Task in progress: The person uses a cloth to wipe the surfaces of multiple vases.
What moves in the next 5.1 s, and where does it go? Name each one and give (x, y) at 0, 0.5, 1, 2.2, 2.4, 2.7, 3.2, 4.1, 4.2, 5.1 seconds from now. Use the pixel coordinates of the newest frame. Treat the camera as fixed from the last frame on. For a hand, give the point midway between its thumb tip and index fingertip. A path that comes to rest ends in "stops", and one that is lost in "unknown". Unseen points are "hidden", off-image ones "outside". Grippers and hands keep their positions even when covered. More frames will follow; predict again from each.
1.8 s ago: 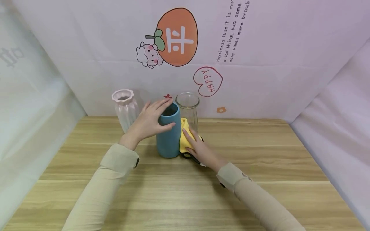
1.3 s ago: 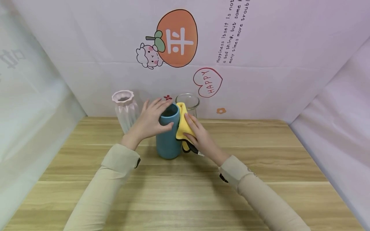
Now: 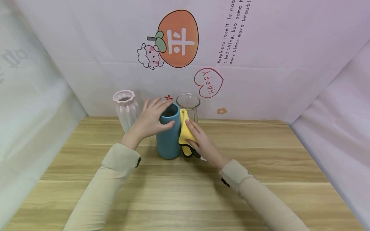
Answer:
yellow cleaning cloth: (186, 133) (181, 122) (187, 140) (184, 137) (186, 141) (185, 135) (183, 128) (185, 140) (185, 139) (183, 135)
right hand: (189, 130) (185, 119) (188, 140) (186, 137) (188, 142) (189, 134) (188, 123) (188, 141) (189, 138) (186, 124)

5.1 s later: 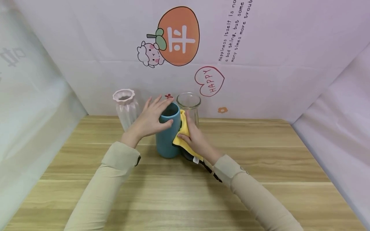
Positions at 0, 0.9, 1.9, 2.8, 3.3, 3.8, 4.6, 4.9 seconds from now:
yellow cleaning cloth: (183, 135) (186, 131) (185, 137) (183, 123) (186, 135) (184, 117) (186, 138) (186, 135)
right hand: (186, 123) (190, 126) (188, 136) (186, 120) (189, 133) (187, 115) (188, 137) (189, 132)

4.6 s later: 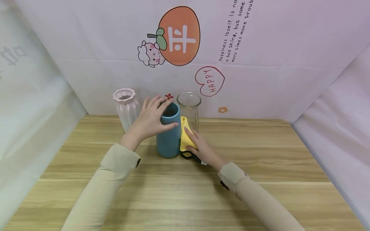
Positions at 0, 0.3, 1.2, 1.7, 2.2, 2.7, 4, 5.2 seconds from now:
blue ceramic vase: (169, 133) (168, 133) (169, 132) (169, 131) (169, 131) (169, 131) (172, 130) (183, 134)
yellow cleaning cloth: (186, 138) (186, 135) (184, 124) (187, 135) (191, 135) (198, 132) (215, 124) (222, 122)
left hand: (179, 112) (178, 112) (178, 111) (170, 115) (168, 119) (170, 119) (176, 118) (189, 122)
right hand: (188, 137) (189, 131) (186, 123) (189, 135) (194, 134) (202, 129) (220, 120) (228, 117)

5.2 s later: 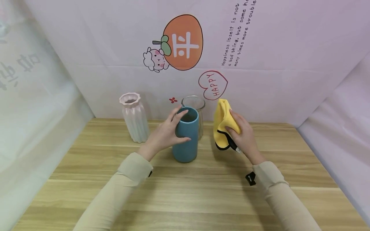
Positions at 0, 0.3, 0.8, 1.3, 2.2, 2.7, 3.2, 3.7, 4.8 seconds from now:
blue ceramic vase: (186, 136) (189, 136) (196, 136) (199, 137) (210, 133) (213, 131) (215, 129) stops
yellow cleaning cloth: (225, 124) (227, 124) (230, 123) (233, 123) (242, 122) (243, 123) stops
left hand: (192, 125) (196, 125) (201, 126) (206, 127) (217, 123) (222, 120) (224, 118) (225, 116) (159, 87)
right hand: (231, 119) (234, 119) (238, 118) (240, 117) (250, 117) (252, 118) stops

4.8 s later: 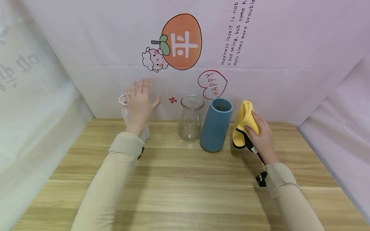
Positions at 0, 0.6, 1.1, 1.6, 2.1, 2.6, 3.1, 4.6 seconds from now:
yellow cleaning cloth: (245, 124) (245, 124) (244, 123) (244, 120) (247, 116) (251, 107) (249, 105) (208, 115)
pale pink ribbed vase: (133, 117) (136, 119) (137, 119) (137, 119) (137, 119) (139, 119) (143, 120) (161, 125)
left hand: (158, 87) (137, 96) (136, 97) (136, 97) (138, 101) (139, 102) (145, 103) (165, 110)
right hand: (253, 119) (253, 119) (253, 118) (253, 115) (257, 111) (262, 104) (259, 101) (214, 112)

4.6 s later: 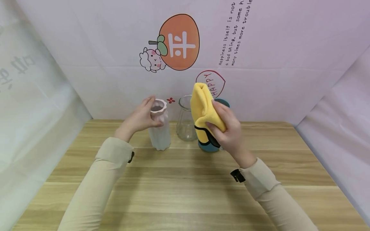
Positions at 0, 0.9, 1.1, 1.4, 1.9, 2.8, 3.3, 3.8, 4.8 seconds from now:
yellow cleaning cloth: (205, 116) (189, 125) (187, 126) (183, 123) (179, 126) (183, 136) (185, 142) (185, 145) (178, 129)
pale pink ribbed vase: (159, 125) (167, 130) (168, 130) (169, 131) (168, 131) (169, 132) (169, 131) (167, 130) (166, 132)
left hand: (163, 110) (169, 117) (171, 117) (174, 118) (174, 113) stops
right hand: (211, 112) (193, 121) (191, 122) (186, 121) (183, 124) (185, 140) (187, 146) (188, 149) (183, 127)

